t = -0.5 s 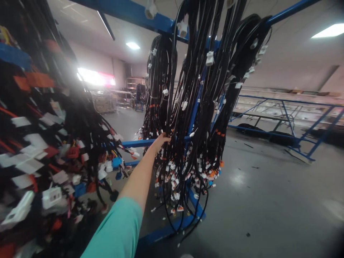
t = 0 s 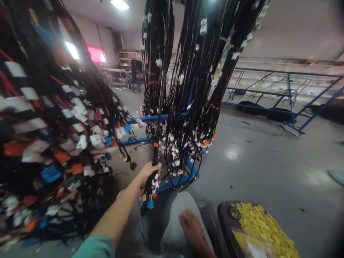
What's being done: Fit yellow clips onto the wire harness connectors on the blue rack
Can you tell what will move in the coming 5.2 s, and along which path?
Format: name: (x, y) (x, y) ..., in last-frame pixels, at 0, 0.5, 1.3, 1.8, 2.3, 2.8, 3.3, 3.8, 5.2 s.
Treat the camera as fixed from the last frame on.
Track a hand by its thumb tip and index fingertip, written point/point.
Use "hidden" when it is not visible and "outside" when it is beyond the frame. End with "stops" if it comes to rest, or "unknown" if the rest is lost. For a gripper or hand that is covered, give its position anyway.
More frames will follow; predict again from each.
black wire harness with connectors: (154, 171) (166, 198) (170, 233) (184, 243) (194, 248) (196, 239) (195, 238) (197, 240) (189, 241)
left hand: (164, 166)/(159, 172) (164, 161)/(170, 171) (165, 212)/(165, 208) (189, 226)/(193, 226) (206, 237)/(203, 226) (207, 227)/(203, 222) (202, 227)/(201, 223) (208, 236)/(201, 226) (198, 228)/(197, 225)
right hand: (179, 217)/(181, 225) (173, 204)/(164, 198) (184, 224)/(174, 213) (199, 256)/(195, 215) (208, 248)/(199, 239) outside outside outside outside

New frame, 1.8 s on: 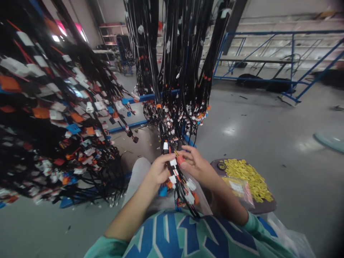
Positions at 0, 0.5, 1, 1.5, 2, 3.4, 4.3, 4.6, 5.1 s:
black wire harness with connectors: (172, 163) (178, 165) (181, 163) (180, 162) (181, 163) (177, 166) (178, 170) stops
left hand: (176, 156)/(178, 156) (186, 158)/(185, 155) (188, 156)/(186, 155) (185, 156)/(184, 155) (188, 159)/(185, 157) (183, 159)/(182, 158) (184, 164)/(184, 161) (184, 164)/(185, 161) (185, 167)/(185, 162)
right hand: (180, 163)/(179, 149) (187, 163)/(182, 161) (245, 208)/(240, 206) (239, 193)/(241, 198) (238, 193)/(240, 195) (239, 210)/(235, 207) (193, 168)/(190, 171) (192, 167)/(189, 172) (191, 167)/(191, 175)

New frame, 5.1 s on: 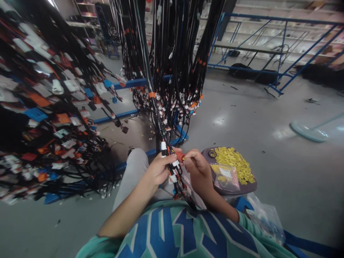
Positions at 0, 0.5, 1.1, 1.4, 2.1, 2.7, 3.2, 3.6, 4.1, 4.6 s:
black wire harness with connectors: (171, 161) (171, 160) (171, 161) (171, 160) (161, 149) (159, 157) (161, 156) (162, 155) (163, 152) (166, 150)
left hand: (178, 158)/(179, 152) (178, 158)/(178, 152) (180, 159)/(178, 153) (180, 158)/(179, 153) (160, 135)/(163, 136) (160, 153)/(169, 146) (168, 159)/(172, 145) (170, 159)/(175, 145) (173, 155)/(174, 143) (175, 153)/(175, 144)
right hand: (185, 158)/(185, 165) (185, 158)/(184, 165) (183, 159)/(183, 157) (182, 157)/(183, 157) (174, 166)/(167, 163) (182, 157)/(171, 156) (174, 160)/(174, 154) (171, 159)/(171, 156) (227, 182)/(225, 184) (227, 183)/(229, 182)

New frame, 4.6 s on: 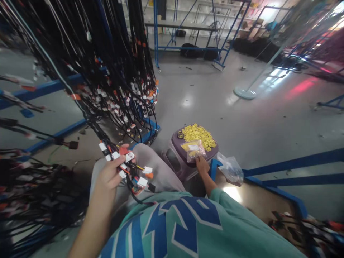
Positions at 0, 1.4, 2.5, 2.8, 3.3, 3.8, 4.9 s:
black wire harness with connectors: (117, 158) (114, 163) (111, 168) (110, 170) (109, 170) (114, 169) (116, 165)
small yellow clip: hidden (172, 157) (128, 165) (126, 167) (125, 170) hidden hidden
left hand: (128, 157)/(129, 146) (124, 164)/(127, 151) (121, 168)/(123, 155) (120, 172)/(123, 158) (121, 173)/(122, 163) (126, 170)/(125, 166) (131, 162)/(129, 160)
right hand: (197, 158)/(199, 157) (171, 155)/(172, 156) (129, 164)/(130, 166) (126, 166)/(127, 170) (123, 172)/(128, 171) (126, 170)/(134, 167) (129, 165)/(130, 162)

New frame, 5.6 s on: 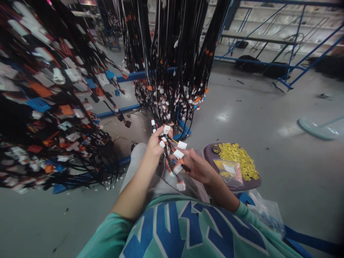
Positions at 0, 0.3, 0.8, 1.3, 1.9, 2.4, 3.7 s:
black wire harness with connectors: (165, 140) (164, 141) (164, 141) (166, 143) (168, 145) (168, 148) (169, 144)
left hand: (167, 127)/(168, 126) (163, 127)/(164, 125) (162, 127)/(163, 127) (162, 132)/(165, 128) (162, 135)/(172, 127) (163, 145)/(173, 136) (184, 162)/(187, 145)
right hand: (189, 148)/(172, 151) (187, 156)/(173, 149) (186, 156)/(178, 147) (191, 154)/(183, 150) (176, 165)/(179, 166) (195, 158)/(191, 155) (236, 167)/(235, 163)

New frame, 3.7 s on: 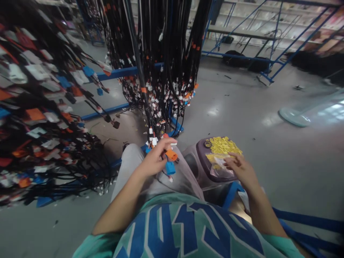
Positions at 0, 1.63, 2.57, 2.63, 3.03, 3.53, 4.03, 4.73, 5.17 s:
black wire harness with connectors: (159, 145) (159, 145) (153, 151) (153, 151) (154, 149) (156, 146) (156, 148) (153, 150) (157, 147)
left hand: (175, 162)/(176, 144) (177, 164)/(173, 155) (176, 165)/(176, 162) (176, 165)/(176, 162) (175, 165)/(175, 160) (175, 163)/(175, 158) (178, 166)/(177, 159) (181, 165)/(182, 162) (185, 165)/(182, 167)
right hand: (226, 161)/(226, 157) (216, 176)/(216, 178) (175, 163)/(174, 163) (175, 162)/(174, 163) (184, 156)/(178, 154) (180, 163)/(179, 160) (183, 159)/(182, 161) (178, 162)/(178, 166) (180, 165)/(180, 157)

